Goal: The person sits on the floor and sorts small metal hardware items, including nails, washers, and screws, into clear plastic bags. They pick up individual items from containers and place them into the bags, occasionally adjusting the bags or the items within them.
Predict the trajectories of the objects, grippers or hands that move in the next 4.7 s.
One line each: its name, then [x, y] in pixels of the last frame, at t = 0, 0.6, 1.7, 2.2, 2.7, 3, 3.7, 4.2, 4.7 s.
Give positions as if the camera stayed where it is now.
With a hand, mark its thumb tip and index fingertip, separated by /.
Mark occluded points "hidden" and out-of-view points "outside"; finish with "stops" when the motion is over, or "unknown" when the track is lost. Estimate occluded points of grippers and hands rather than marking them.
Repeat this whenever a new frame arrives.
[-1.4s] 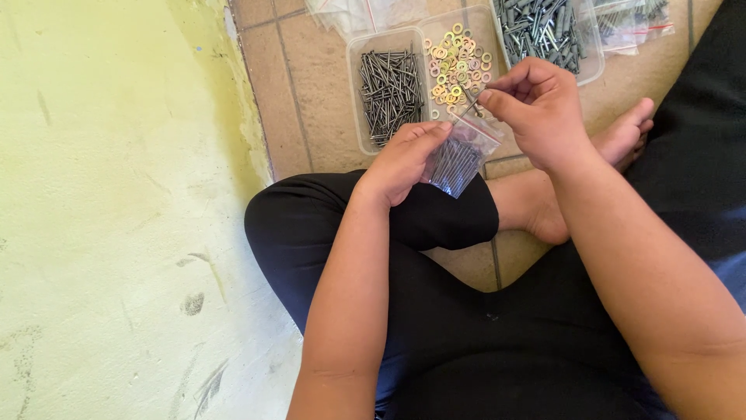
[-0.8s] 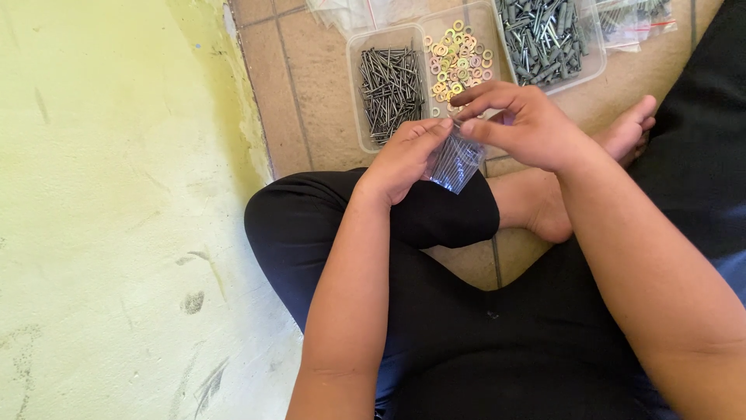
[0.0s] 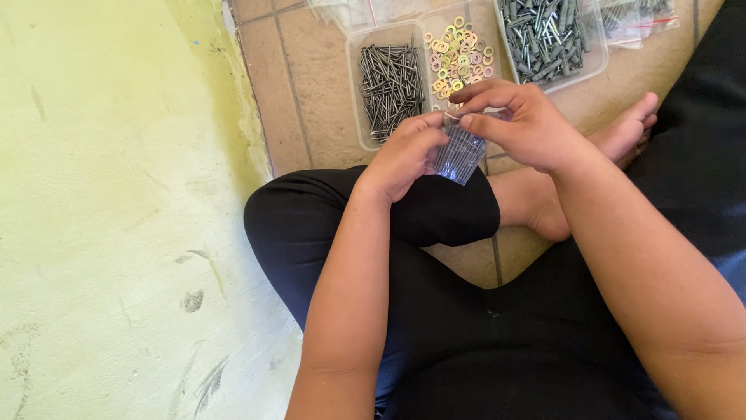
small clear zip bag of nails: [462, 149] [437, 120] [453, 143] [451, 143] [463, 155] stops
steel nail: hidden [477, 100] [483, 91] [485, 98] [473, 100] [471, 102] [480, 97] [465, 117] [471, 101]
left hand: [441, 139]/[464, 125] [447, 130]/[438, 93] [439, 118]/[458, 121] [443, 121]/[456, 128] [447, 126]/[465, 134] [446, 125]/[466, 134] [447, 125]/[465, 129] [446, 122]/[467, 131] [444, 118]/[464, 131]
right hand: [467, 123]/[459, 118] [482, 109]/[483, 100] [501, 84]/[507, 65] [503, 88]/[509, 69] [487, 87]/[501, 74] [487, 91]/[500, 78] [498, 88]/[514, 79] [474, 115]/[483, 98] [487, 84]/[502, 80]

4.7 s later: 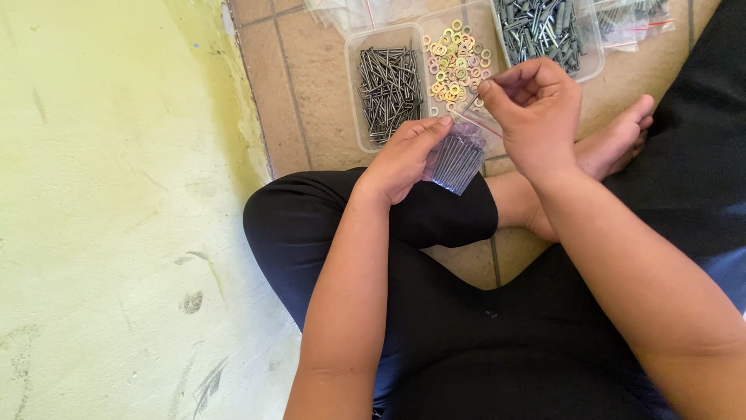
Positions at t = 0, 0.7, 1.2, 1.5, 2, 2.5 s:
small clear zip bag of nails: [460, 153] [459, 153] [461, 148] [460, 143] [451, 135] [454, 131]
steel nail: [470, 104] [452, 124] hidden hidden hidden hidden
left hand: [443, 121]/[463, 134] [441, 120]/[463, 126] [452, 132]/[465, 126] [453, 147]/[468, 121] [455, 150]/[454, 95] [446, 146]/[455, 95]
right hand: [486, 88]/[501, 84] [460, 129]/[464, 102] [473, 114]/[477, 87] [486, 98]/[485, 77] [470, 114]/[465, 105] [476, 105]/[474, 108]

